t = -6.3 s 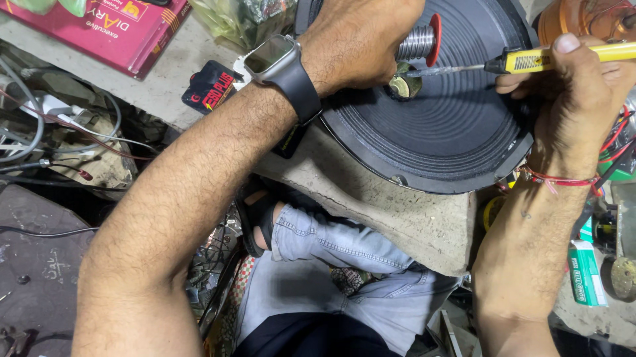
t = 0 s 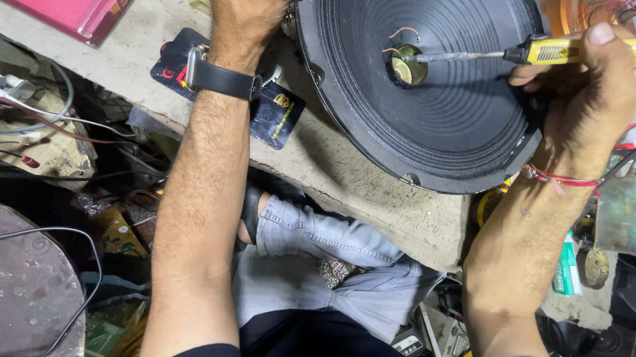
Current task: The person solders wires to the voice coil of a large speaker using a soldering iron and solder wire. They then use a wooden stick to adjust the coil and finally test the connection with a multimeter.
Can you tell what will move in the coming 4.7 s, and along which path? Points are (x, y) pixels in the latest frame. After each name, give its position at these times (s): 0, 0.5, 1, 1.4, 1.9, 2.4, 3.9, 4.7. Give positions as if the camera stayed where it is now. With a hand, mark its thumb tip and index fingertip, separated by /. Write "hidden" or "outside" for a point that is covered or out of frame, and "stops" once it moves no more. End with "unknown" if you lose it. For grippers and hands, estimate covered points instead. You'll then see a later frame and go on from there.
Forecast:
yellow soldering iron: (552, 51) (548, 55) (557, 48) outside (567, 277) (535, 292) (488, 300) (488, 300)
red spool of solder wire: hidden hidden hidden outside (317, 20) (370, 144) outside (600, 269)
right hand: (600, 52)/(546, 77) (594, 54)/(553, 80) (610, 42)/(576, 67) outside outside/(607, 292) (597, 326)/(572, 307) (521, 325)/(545, 317) (568, 269)/(580, 270)

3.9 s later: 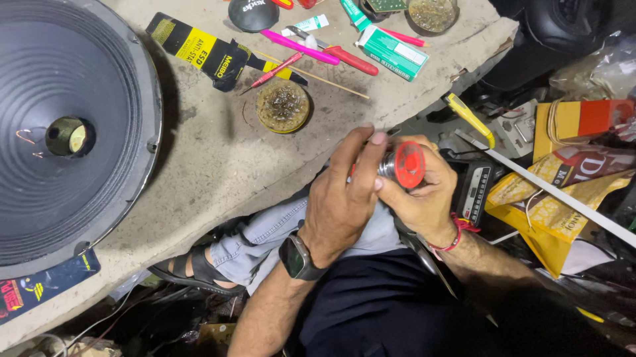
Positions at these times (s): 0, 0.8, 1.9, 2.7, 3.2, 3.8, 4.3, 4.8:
large black speaker: (40, 129) (40, 129) (151, 41) hidden hidden (144, 89) (95, 158) (120, 111)
red spool of solder wire: (392, 166) outside (376, 90) (376, 90) (376, 90) (376, 90) hidden hidden
thin wooden stick: (313, 75) (313, 75) (346, 99) outside outside (193, 36) (138, 30) (81, 25)
left hand: (380, 173)/(379, 135) (93, 241)/(33, 232) (166, 79)/(140, 50) unknown
right hand: (371, 180)/(389, 148) (482, 13)/outside (404, 100)/(406, 102) (240, 108)/(231, 44) (173, 69)/(127, 10) (235, 107)/(220, 55) (305, 92)/(319, 63) (145, 34)/(143, 16)

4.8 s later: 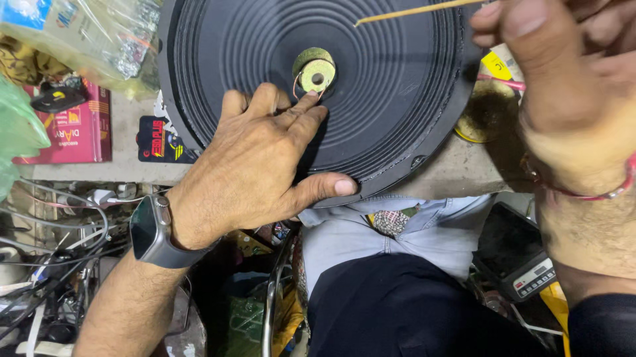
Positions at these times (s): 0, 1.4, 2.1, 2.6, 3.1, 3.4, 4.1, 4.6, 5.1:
thin wooden stick: (457, 4) (362, 4) (413, 18) (433, 173) (452, 356) outside (354, 55) (348, 53) (356, 50)
left hand: (351, 195)/(314, 107) (365, 222)/(322, 109) (328, 161)/(323, 144) outside outside (262, 341)/(269, 335) (264, 289)/(234, 245) (344, 204)/(319, 129) (342, 208)/(314, 125)
right hand: (506, 40)/(523, 15) (350, 28)/outside (412, 20)/outside (434, 189)/(450, 143) (373, 339)/(412, 345) outside (338, 74)/(350, 58) (335, 83)/(351, 68) (337, 83)/(349, 67)

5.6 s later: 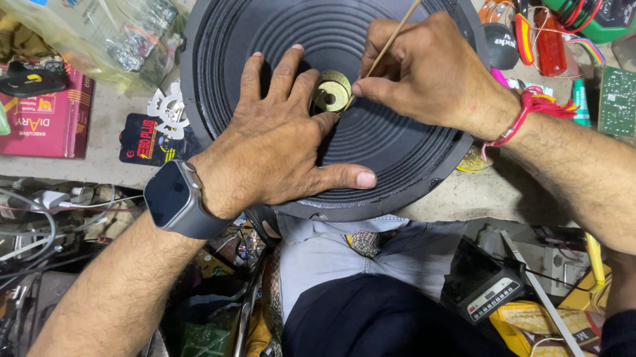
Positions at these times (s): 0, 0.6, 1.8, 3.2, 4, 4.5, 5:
thin wooden stick: (383, 53) (400, 50) (448, 47) (441, 31) (393, 119) (402, 118) (401, 131)
left hand: (365, 187)/(328, 114) (364, 184)/(322, 119) (316, 212)/(306, 83) (347, 150)/(321, 122) (354, 166)/(320, 106) (350, 169)/(322, 98) (353, 173)/(317, 111)
right hand: (358, 87)/(374, 76) (359, 96)/(374, 86) (381, 86)/(394, 76) (398, 50)/(409, 47) (359, 120)/(357, 107) (357, 126)/(353, 114) (367, 129)/(361, 121)

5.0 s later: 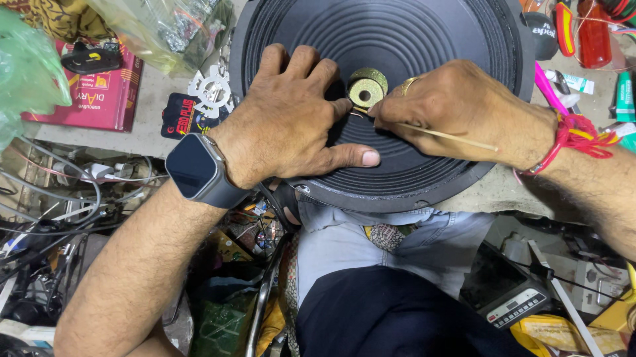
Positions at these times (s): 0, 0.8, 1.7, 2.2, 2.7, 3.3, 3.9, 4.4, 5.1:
thin wooden stick: (422, 130) (434, 131) (437, 124) (439, 125) (434, 132) (436, 137) (435, 142) (456, 133) (487, 119)
left hand: (371, 168)/(340, 107) (369, 168)/(336, 107) (369, 167)/(341, 109) (370, 174)/(345, 109) (370, 175)/(348, 108) (368, 181)/(346, 108) (367, 182)/(346, 109) (368, 175)/(346, 110) (372, 180)/(355, 119)
right hand: (388, 126)/(382, 118) (402, 130)/(395, 123) (405, 131)/(397, 122) (403, 131)/(394, 120) (400, 131)/(394, 124) (404, 135)/(400, 126) (401, 141)/(400, 131) (416, 137)/(403, 124) (432, 129)/(420, 117)

